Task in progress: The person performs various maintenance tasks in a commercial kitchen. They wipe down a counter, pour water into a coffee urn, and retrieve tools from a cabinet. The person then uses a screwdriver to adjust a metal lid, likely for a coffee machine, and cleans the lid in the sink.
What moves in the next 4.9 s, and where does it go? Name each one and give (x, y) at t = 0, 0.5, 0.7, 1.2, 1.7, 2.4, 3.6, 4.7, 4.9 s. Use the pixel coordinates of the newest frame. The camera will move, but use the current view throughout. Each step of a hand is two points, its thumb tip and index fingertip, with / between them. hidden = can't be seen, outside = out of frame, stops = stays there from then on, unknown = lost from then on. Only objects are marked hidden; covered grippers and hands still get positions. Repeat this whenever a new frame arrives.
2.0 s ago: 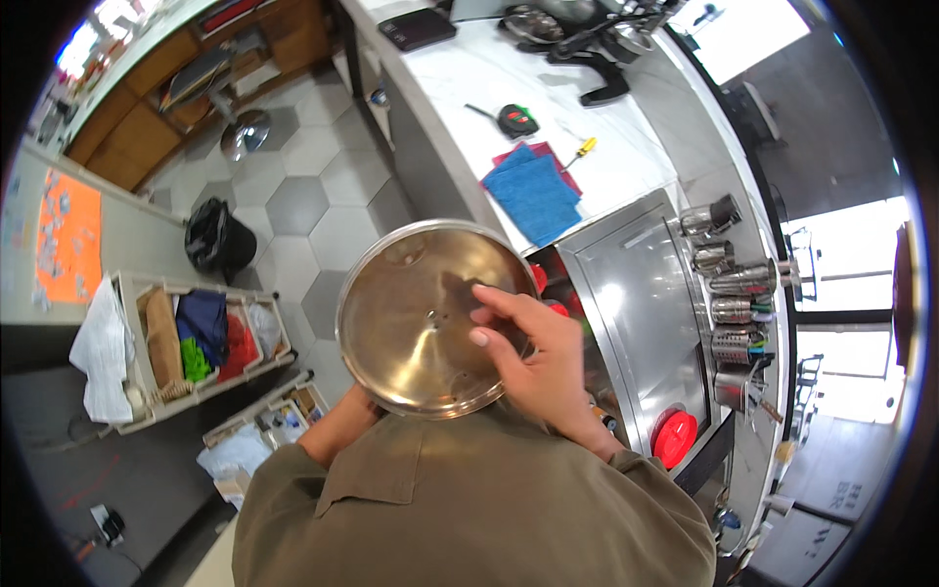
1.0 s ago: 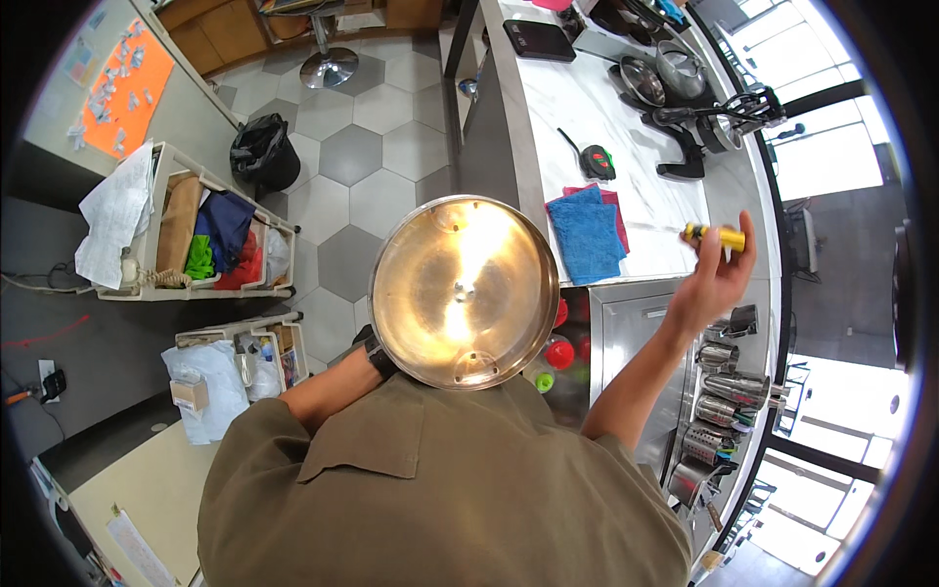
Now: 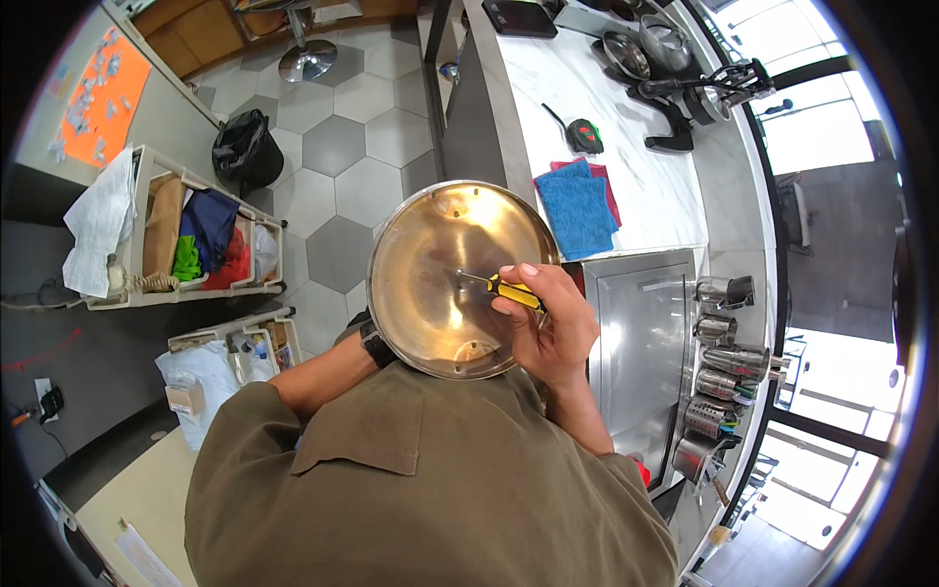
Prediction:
round stainless steel lid with black knob: (464, 279) (467, 278) (469, 277) (469, 274) (467, 272) (458, 276) (470, 293) (446, 298) (450, 298)
yellow and black screwdriver: (510, 289) (510, 288) (511, 289) (502, 279) (496, 281) (507, 292) (529, 324) (536, 302) (513, 309)
left hand: (419, 263)/(451, 262) (421, 262)/(453, 261) (425, 260)/(456, 260) (435, 255)/(470, 260) (439, 262)/(474, 264) (421, 274)/(450, 269) (447, 300)/(456, 282) (408, 303)/(419, 275) (413, 309)/(419, 270)

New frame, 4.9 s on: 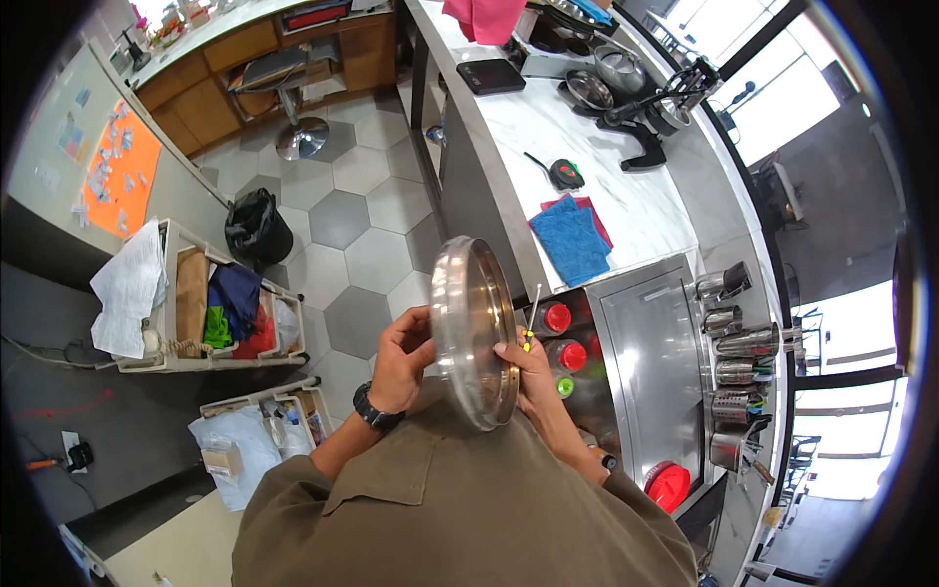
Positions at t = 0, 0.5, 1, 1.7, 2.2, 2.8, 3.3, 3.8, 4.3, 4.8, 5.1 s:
round stainless steel lid with black knob: (474, 333) (525, 329) (505, 438) outside outside outside (661, 586) (669, 566) (660, 583) outside outside
yellow and black screwdriver: (530, 333) (551, 344) (607, 478) outside outside (635, 580) stops
left hand: (445, 343)/(445, 311) (410, 365)/(432, 309) (453, 441)/(467, 414) outside outside outside outside (653, 574)/(651, 574) outside/(658, 583) outside outside
right hand: (500, 347)/(514, 337) (526, 349)/(520, 324) (567, 470)/(584, 471) outside outside/(615, 582) (659, 576)/(670, 569) outside/(667, 582) outside outside (701, 569)/(697, 564) (684, 576)/(678, 571)

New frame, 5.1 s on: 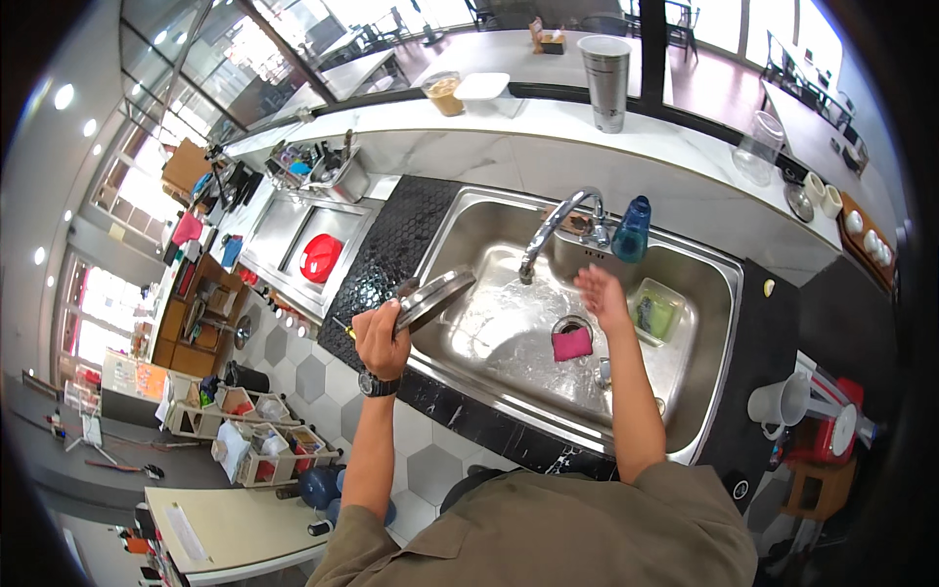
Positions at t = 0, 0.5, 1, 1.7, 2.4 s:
round stainless steel lid with black knob: (433, 301) (476, 370) (508, 311) (535, 327) (569, 331)
left hand: (397, 315)/(397, 302) (475, 404)/(482, 399) (454, 340)/(453, 317) (503, 320)/(509, 315) (521, 306)/(534, 303)
right hand: (594, 268)/(580, 275) (547, 363)/(534, 375) (554, 343)/(559, 323) (588, 273)/(589, 253) (638, 336)/(638, 330)

